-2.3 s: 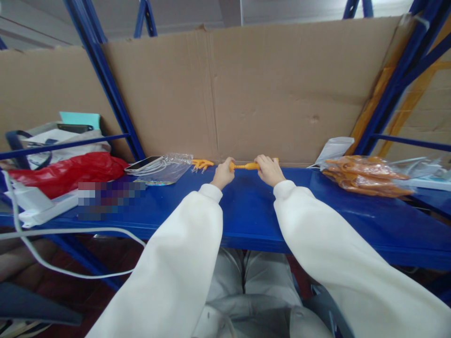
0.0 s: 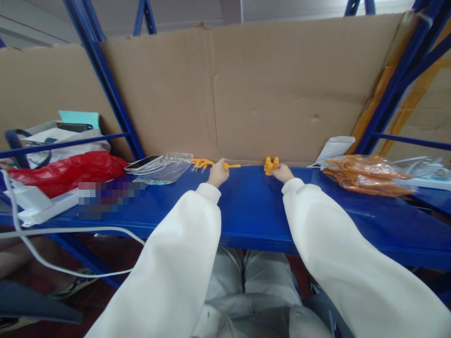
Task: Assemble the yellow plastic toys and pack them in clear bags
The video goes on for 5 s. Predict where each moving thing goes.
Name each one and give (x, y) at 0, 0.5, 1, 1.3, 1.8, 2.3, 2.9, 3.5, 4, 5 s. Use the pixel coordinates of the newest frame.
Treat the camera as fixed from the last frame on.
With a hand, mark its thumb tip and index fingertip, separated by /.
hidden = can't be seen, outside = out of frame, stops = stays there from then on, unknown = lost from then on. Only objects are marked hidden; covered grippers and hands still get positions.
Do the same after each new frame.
yellow T-handle corkscrew: (232, 166) (236, 167) (237, 166) (240, 166) (247, 163) (254, 162) (250, 157) (206, 156) (201, 161) (198, 158)
left hand: (225, 170)/(228, 162) (230, 171)/(233, 162) (230, 170)/(234, 160) (233, 169)/(239, 161) (240, 164)/(246, 155) (253, 176)/(253, 176) (250, 171)/(247, 171) (213, 167)/(212, 163) (202, 167)/(202, 162) (208, 167)/(210, 164)

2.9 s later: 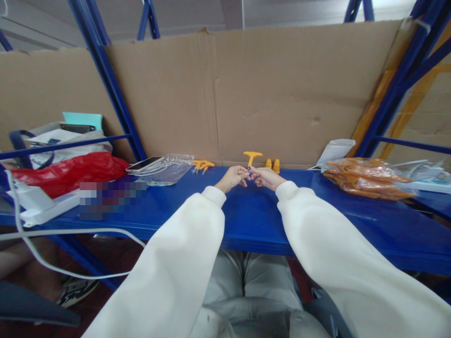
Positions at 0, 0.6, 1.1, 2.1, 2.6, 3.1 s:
yellow T-handle corkscrew: (251, 160) (207, 157) (203, 163) (199, 160) (205, 163) (208, 161)
left hand: (251, 173)/(248, 173) (214, 169)/(213, 164) (203, 169)/(203, 164) (209, 169)/(211, 165) (209, 172)/(211, 169) (211, 174)/(214, 168)
right hand: (245, 165)/(248, 173) (246, 170)/(247, 175) (248, 171)/(248, 176) (248, 172)/(247, 177) (247, 173)/(247, 178) (243, 180)/(248, 184)

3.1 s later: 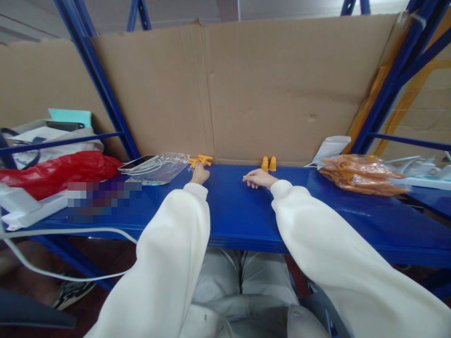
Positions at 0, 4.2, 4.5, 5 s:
clear bag with colorful header: (362, 169) (263, 157) (239, 160) (222, 164)
bunch of yellow plastic toys: hidden (257, 160) (236, 161) (225, 165)
left hand: (207, 173)/(210, 166) (239, 156)/(252, 162) (223, 155)/(233, 154) (213, 161)/(216, 156)

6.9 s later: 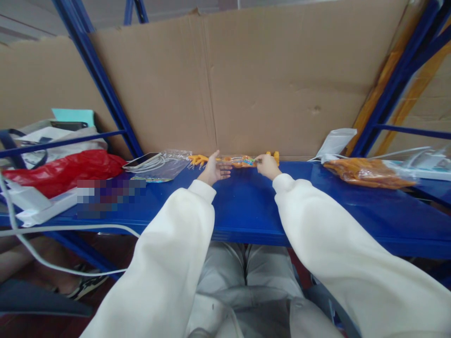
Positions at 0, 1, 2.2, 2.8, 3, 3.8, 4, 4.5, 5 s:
clear bag with colorful header: (239, 161) (241, 155) (249, 150) (251, 147) (248, 137) (241, 154) (249, 160) (243, 159) (237, 159)
bunch of yellow plastic toys: (238, 161) (241, 158) (247, 161) (242, 170) stops
left hand: (221, 152)/(231, 160) (232, 150)/(236, 150) (232, 140)/(240, 144) (229, 138)/(236, 142) (220, 133)/(231, 135) (227, 153)/(230, 154) (237, 163)/(234, 163) (227, 152)/(225, 155) (215, 149)/(214, 154)
right hand: (256, 163)/(250, 163) (253, 150)/(253, 152) (264, 138)/(258, 140) (269, 138)/(270, 131) (259, 160)/(256, 159) (255, 153)/(254, 162) (266, 142)/(259, 153) (260, 155)/(261, 157) (253, 153)/(256, 160)

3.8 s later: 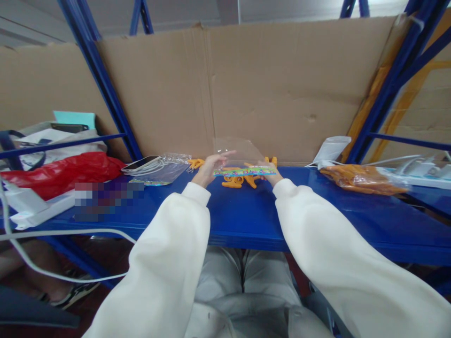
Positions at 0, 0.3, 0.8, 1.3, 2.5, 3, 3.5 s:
clear bag with colorful header: (240, 159) (248, 165) (241, 164) (235, 164) (239, 150) (251, 140) (243, 135)
left hand: (226, 158)/(229, 159) (236, 168)/(233, 167) (226, 157)/(224, 160) (214, 154)/(213, 159) (214, 152)/(215, 157) (223, 160)/(223, 158) (236, 168)/(250, 153)
right hand: (253, 158)/(252, 167) (265, 148)/(257, 158) (258, 160)/(259, 162) (252, 159)/(254, 166) (253, 158)/(255, 163) (263, 150)/(263, 155) (257, 151)/(254, 150)

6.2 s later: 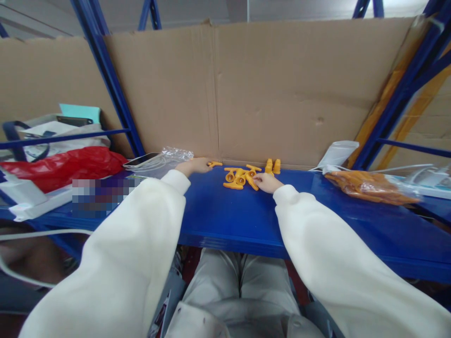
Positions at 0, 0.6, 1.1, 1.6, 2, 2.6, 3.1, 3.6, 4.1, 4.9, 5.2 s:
yellow T-handle corkscrew: hidden (247, 179) (246, 177) (246, 172) (239, 165) (235, 162) (235, 161) (236, 162) (236, 166) stops
yellow plastic corkscrew sleeve: (254, 184) (254, 186) (253, 185) (257, 172) (256, 171) (253, 165) (254, 163) (253, 166) (260, 167) (284, 170) (282, 174)
right hand: (253, 181)/(248, 182) (254, 180)/(248, 182) (258, 183)/(249, 178) (251, 174)/(252, 174) (249, 171)/(250, 168) (251, 162)/(253, 163) (252, 165)/(252, 159) (251, 164)/(255, 165) (264, 171)/(255, 164) (281, 176)/(283, 171) (279, 178)/(283, 172)

